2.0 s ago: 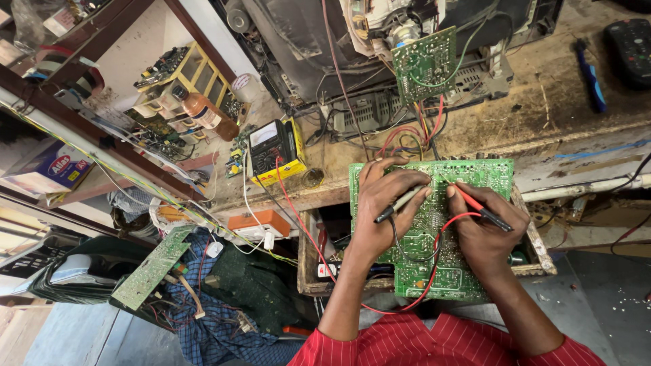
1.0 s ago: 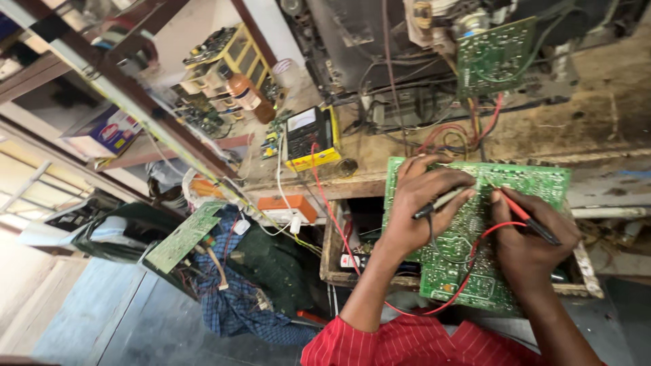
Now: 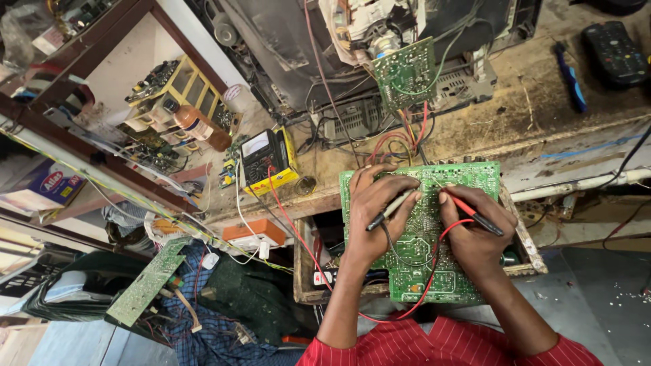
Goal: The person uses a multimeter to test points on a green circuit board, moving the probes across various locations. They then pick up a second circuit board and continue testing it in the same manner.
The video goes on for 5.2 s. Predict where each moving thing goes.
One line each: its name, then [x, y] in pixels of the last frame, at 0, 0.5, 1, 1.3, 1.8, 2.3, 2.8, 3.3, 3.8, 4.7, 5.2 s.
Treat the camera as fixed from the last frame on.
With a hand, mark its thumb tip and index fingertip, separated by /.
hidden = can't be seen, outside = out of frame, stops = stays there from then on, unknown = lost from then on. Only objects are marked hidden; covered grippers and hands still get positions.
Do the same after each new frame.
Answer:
red multimeter probe: [473, 213] [469, 214] [468, 211] [468, 211] [473, 207] [473, 208] [469, 209] hidden hidden [430, 280] [428, 291]
black and grey multimeter probe: [389, 210] [390, 211] [389, 211] [390, 210] [396, 206] [395, 208] [392, 209] hidden hidden [432, 294] [418, 284]
left hand: [419, 196]/[414, 183] [418, 195]/[415, 184] [418, 194]/[415, 184] [419, 194]/[415, 185] [420, 195]/[416, 186] [421, 194]/[417, 183] [420, 193]/[416, 184] [440, 209]/[444, 187] [464, 234]/[459, 227] [96, 281]/[88, 309] [110, 303]/[116, 294]
right hand: [444, 195]/[451, 186] [443, 197]/[447, 185] [440, 195]/[444, 183] [443, 196]/[447, 184] [446, 191]/[450, 185] [445, 193]/[448, 186] [443, 196]/[447, 184] [450, 209]/[450, 203] [446, 241]/[441, 225] [418, 284]/[403, 269] [423, 298]/[406, 272]

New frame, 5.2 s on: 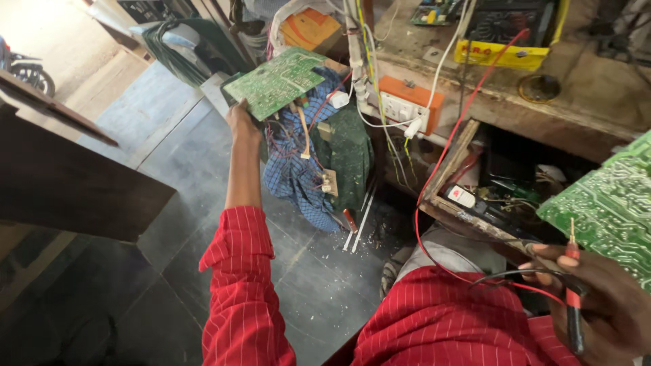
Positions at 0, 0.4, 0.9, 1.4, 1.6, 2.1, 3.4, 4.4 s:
red multimeter probe: [573, 290] [594, 302] [551, 288] [511, 274] [466, 263] [621, 296] hidden [514, 278]
black and grey multimeter probe: [565, 276] [587, 286] [542, 292] [499, 297] [443, 273] [579, 280] hidden [473, 265]
green circuit board with loose connectors: [277, 82] [254, 79] [386, 234] [444, 249] [450, 254] [362, 237] [438, 257] [452, 259]
left hand: [243, 75]/[249, 70] [219, 89]/[217, 65] [313, 254]/[320, 225] [380, 260]/[385, 236] [382, 262]/[387, 238] [331, 215]/[338, 210] [432, 210]/[445, 201] [458, 265]/[465, 209]
right hand: [550, 288]/[567, 257] [566, 294]/[594, 267] [605, 323]/[613, 312] [490, 276]/[484, 264] [462, 274]/[447, 256] [569, 279]/[574, 265] unknown

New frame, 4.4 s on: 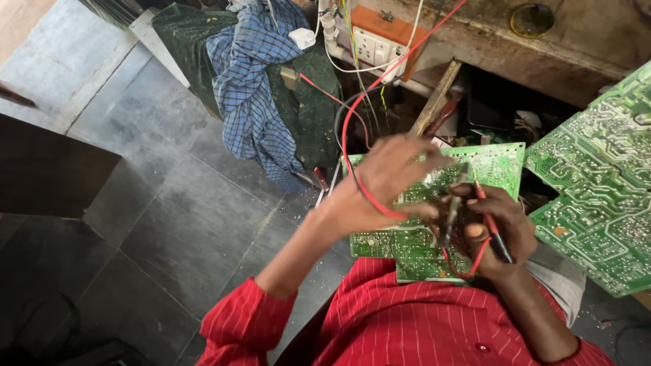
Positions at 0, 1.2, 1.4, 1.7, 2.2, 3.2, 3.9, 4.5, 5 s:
red multimeter probe: [491, 226] [480, 208] [481, 207] [483, 203] [480, 202] [477, 204] stops
black and grey multimeter probe: [452, 216] [391, 202] [391, 194] [390, 187] stops
left hand: [438, 217]/[448, 157] [418, 191]/[417, 172] [415, 187]/[412, 166] [416, 181]/[415, 166] stops
right hand: [470, 226]/[474, 203] [459, 191]/[466, 180] [457, 190]/[467, 181] [460, 187]/[467, 176] [456, 186]/[463, 173] [454, 188]/[460, 176] [453, 190]/[459, 177] stops

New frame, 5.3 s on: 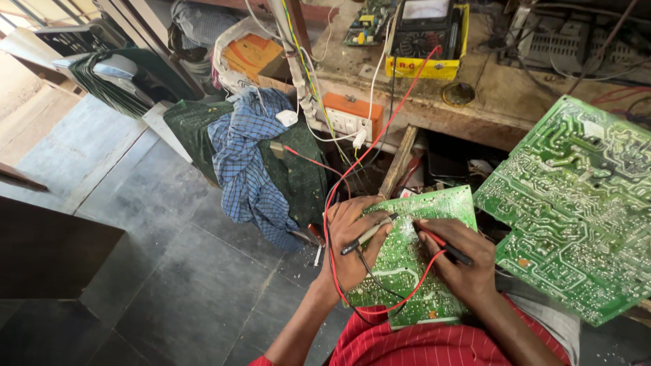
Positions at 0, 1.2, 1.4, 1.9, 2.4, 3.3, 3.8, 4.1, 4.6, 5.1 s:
right hand: [423, 236]/[422, 222] [427, 233]/[429, 221] stops

